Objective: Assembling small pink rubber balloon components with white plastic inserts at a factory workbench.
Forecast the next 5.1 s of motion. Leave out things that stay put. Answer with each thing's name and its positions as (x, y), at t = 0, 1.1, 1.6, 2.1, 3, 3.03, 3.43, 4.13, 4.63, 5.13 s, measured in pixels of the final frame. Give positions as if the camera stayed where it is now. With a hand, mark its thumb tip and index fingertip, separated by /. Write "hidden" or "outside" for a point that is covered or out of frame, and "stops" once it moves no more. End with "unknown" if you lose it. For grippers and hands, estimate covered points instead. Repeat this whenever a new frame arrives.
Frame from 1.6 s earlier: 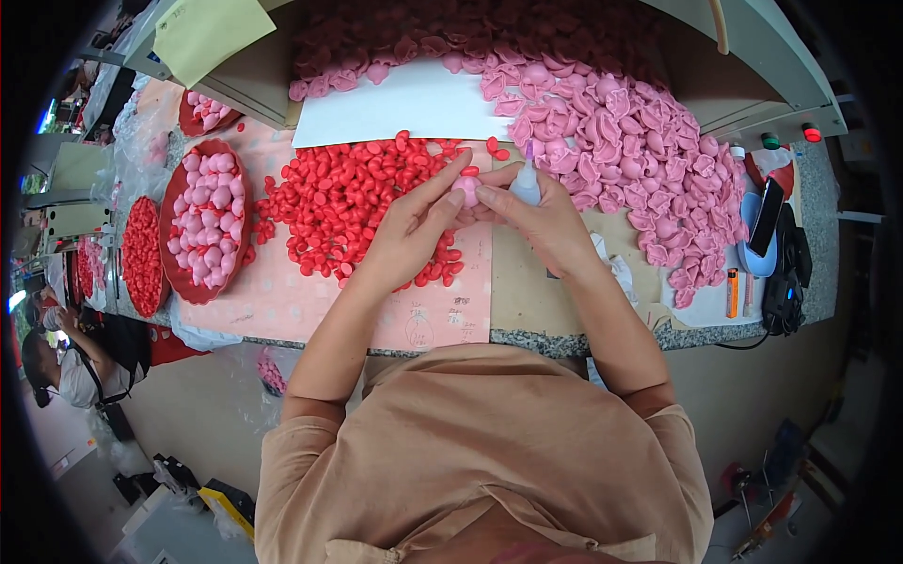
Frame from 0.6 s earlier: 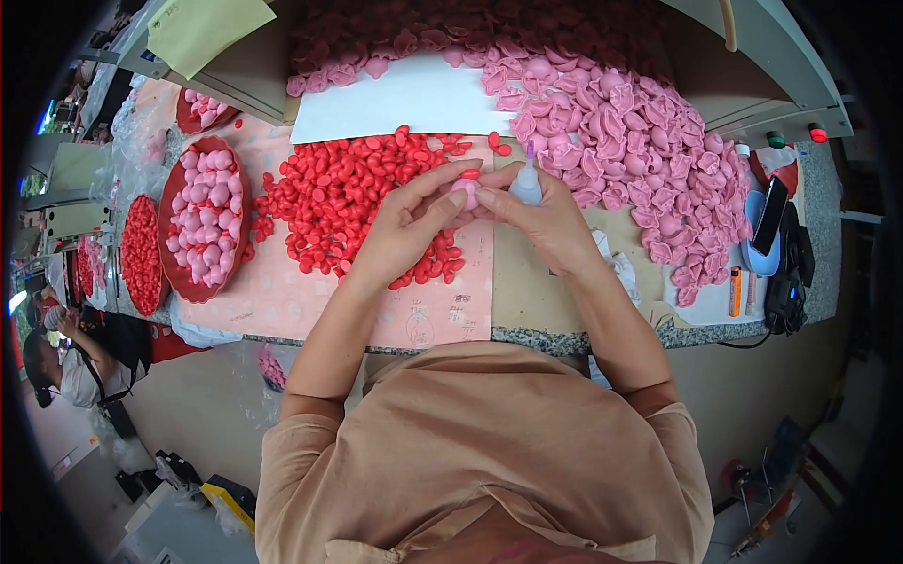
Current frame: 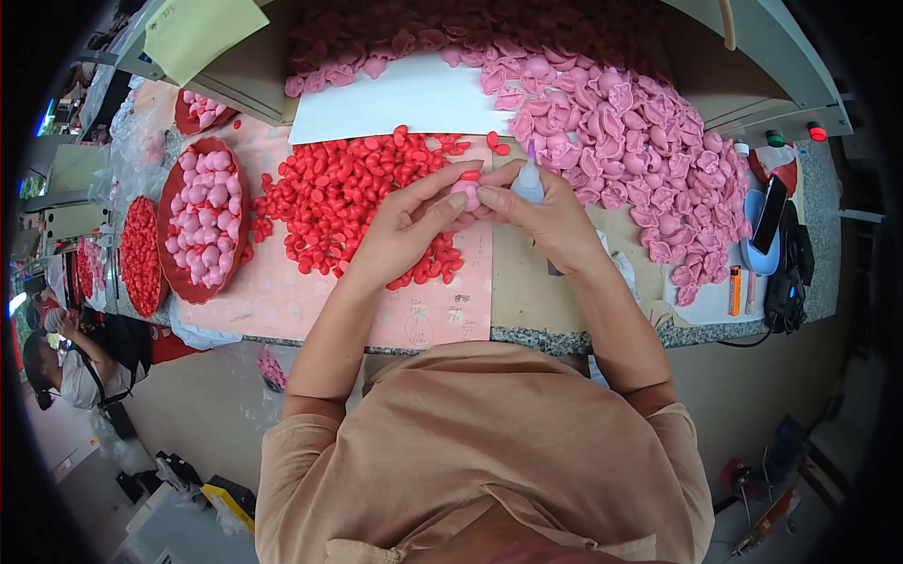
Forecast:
left hand: (463, 198)/(473, 164) (459, 199)/(471, 167) (458, 199)/(470, 169) (456, 199)/(470, 172) (464, 201)/(465, 156) (466, 201)/(460, 148) (470, 206)/(464, 157) (472, 203)/(467, 159) (453, 190)/(464, 169) (453, 191)/(464, 176)
right hand: (488, 192)/(481, 186) (486, 197)/(484, 190) (483, 199)/(484, 191) (482, 202)/(483, 194) (483, 198)/(482, 184) (485, 197)/(482, 181) (483, 197)/(478, 168) (487, 187)/(475, 156) (491, 190)/(479, 167) (488, 192)/(475, 173)

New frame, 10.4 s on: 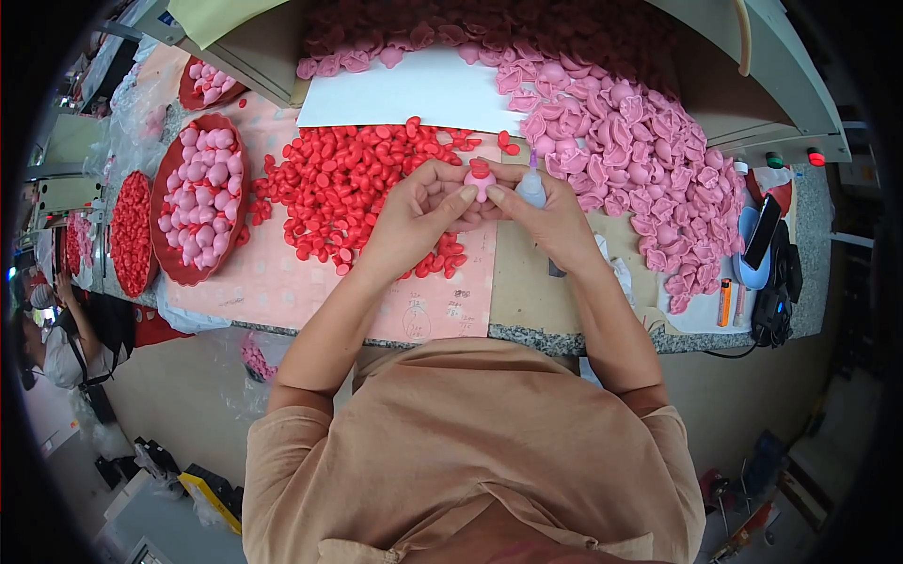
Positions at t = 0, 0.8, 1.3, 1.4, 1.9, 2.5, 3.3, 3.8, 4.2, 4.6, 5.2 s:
pink toy body with red feet: (480, 180) (481, 168) (486, 172) (488, 171) (485, 175) (487, 174) (477, 181) (479, 174) (479, 172) (460, 160) (462, 178)
small glue bottle with purple nozzle: (531, 188) (534, 179) (534, 186) (534, 187) (528, 194) (525, 194) (510, 201) (514, 196) (516, 195) (546, 177) (559, 184)
left hand: (468, 191)/(472, 179) (477, 192)/(476, 153) (475, 190)/(476, 156) (475, 186)/(477, 155) (471, 183)/(477, 160) (469, 177)/(483, 153) (462, 170)/(478, 159) (464, 167)/(483, 150) (487, 197)/(489, 151) (468, 180)/(464, 139) (474, 200)/(468, 157)
right hand: (496, 191)/(484, 171) (495, 184)/(491, 157) (492, 191)/(493, 158) (493, 191)/(494, 158) (490, 193)/(493, 161) (487, 192)/(498, 163) (473, 203)/(489, 174) (473, 198)/(498, 171) (487, 194)/(500, 168) (512, 189)/(509, 167) (527, 203)/(540, 174)

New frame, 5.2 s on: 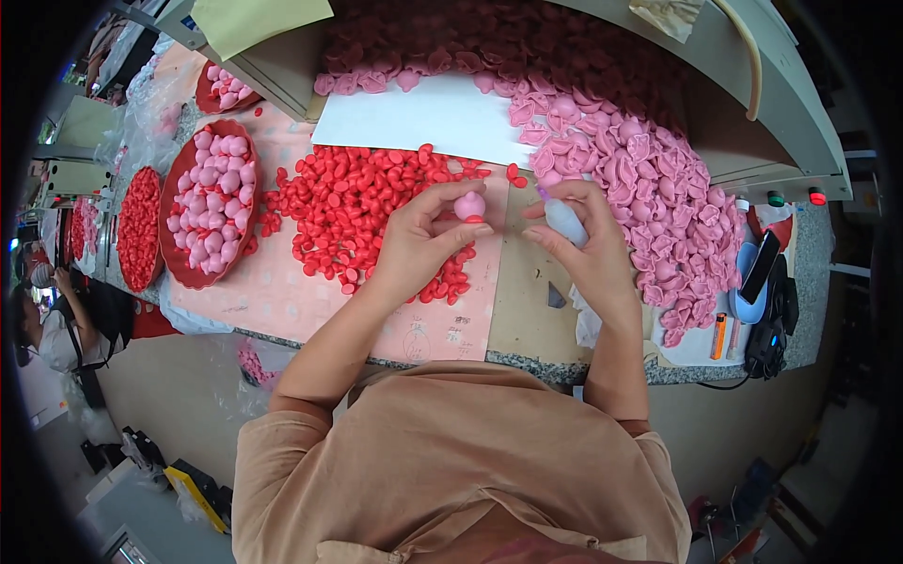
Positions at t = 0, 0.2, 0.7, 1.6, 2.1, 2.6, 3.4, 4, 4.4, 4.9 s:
small glue bottle with purple nozzle: (563, 219) (558, 218) (573, 196) (554, 204) (552, 204) (550, 210) stops
right hand: (531, 235)/(545, 208) (536, 237)/(552, 209) (577, 189)/(568, 199) (553, 196)/(555, 202) (550, 196)/(554, 201) (543, 206)/(554, 207) stops

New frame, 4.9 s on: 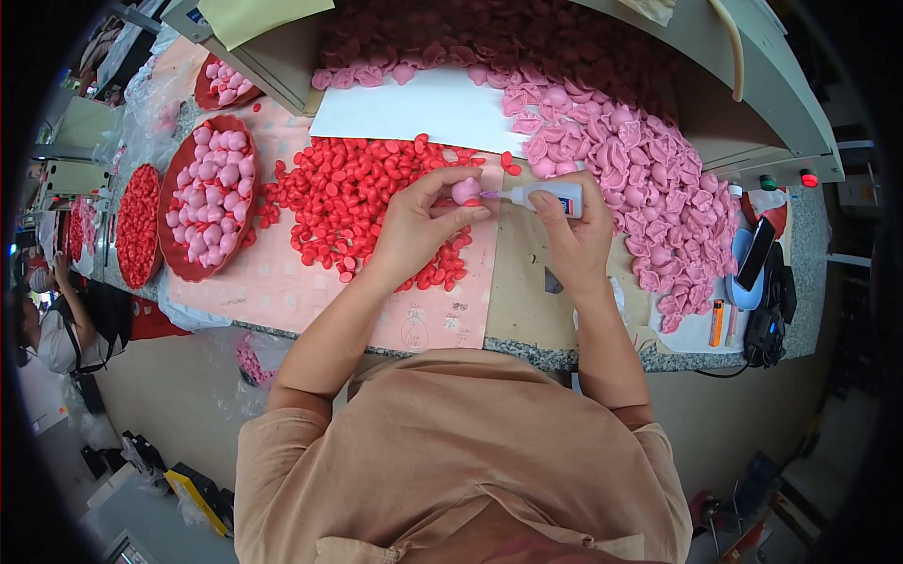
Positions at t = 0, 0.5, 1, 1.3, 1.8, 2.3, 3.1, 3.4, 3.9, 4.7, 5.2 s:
small glue bottle with purple nozzle: (545, 197) (545, 198) (545, 200) (562, 192) (551, 193) (567, 184) (554, 188) stops
right hand: (532, 196)/(545, 192) (534, 195)/(547, 196) (534, 196)/(546, 194) (558, 184)/(560, 191) (547, 185)/(552, 193) (567, 172)/(563, 187) unknown

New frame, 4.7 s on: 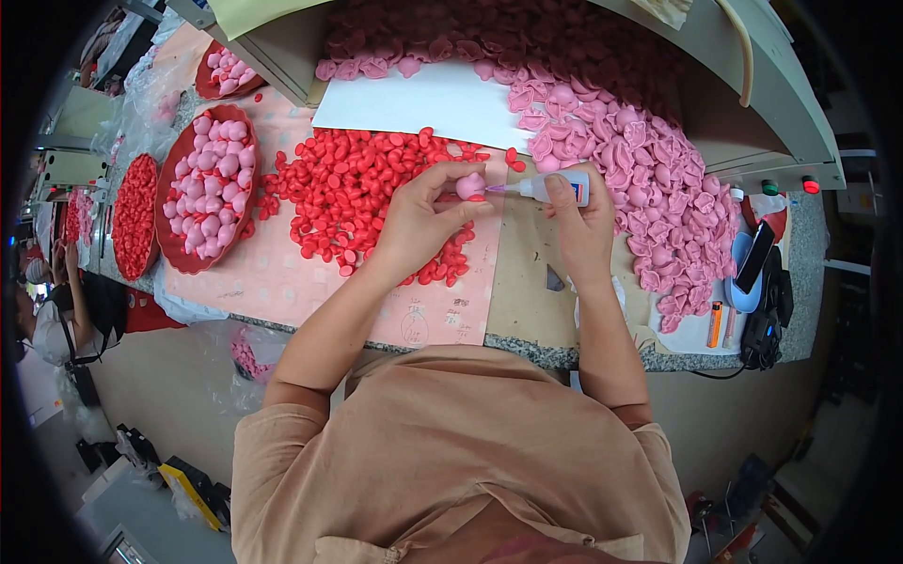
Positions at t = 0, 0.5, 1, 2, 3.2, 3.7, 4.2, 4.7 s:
pink toy body with red feet: (470, 186) (470, 186) (470, 185) (470, 184) (482, 194) (495, 197) (489, 206) (487, 210)
small glue bottle with purple nozzle: (553, 188) (553, 187) (556, 182) (562, 170) (529, 203) (530, 209) stops

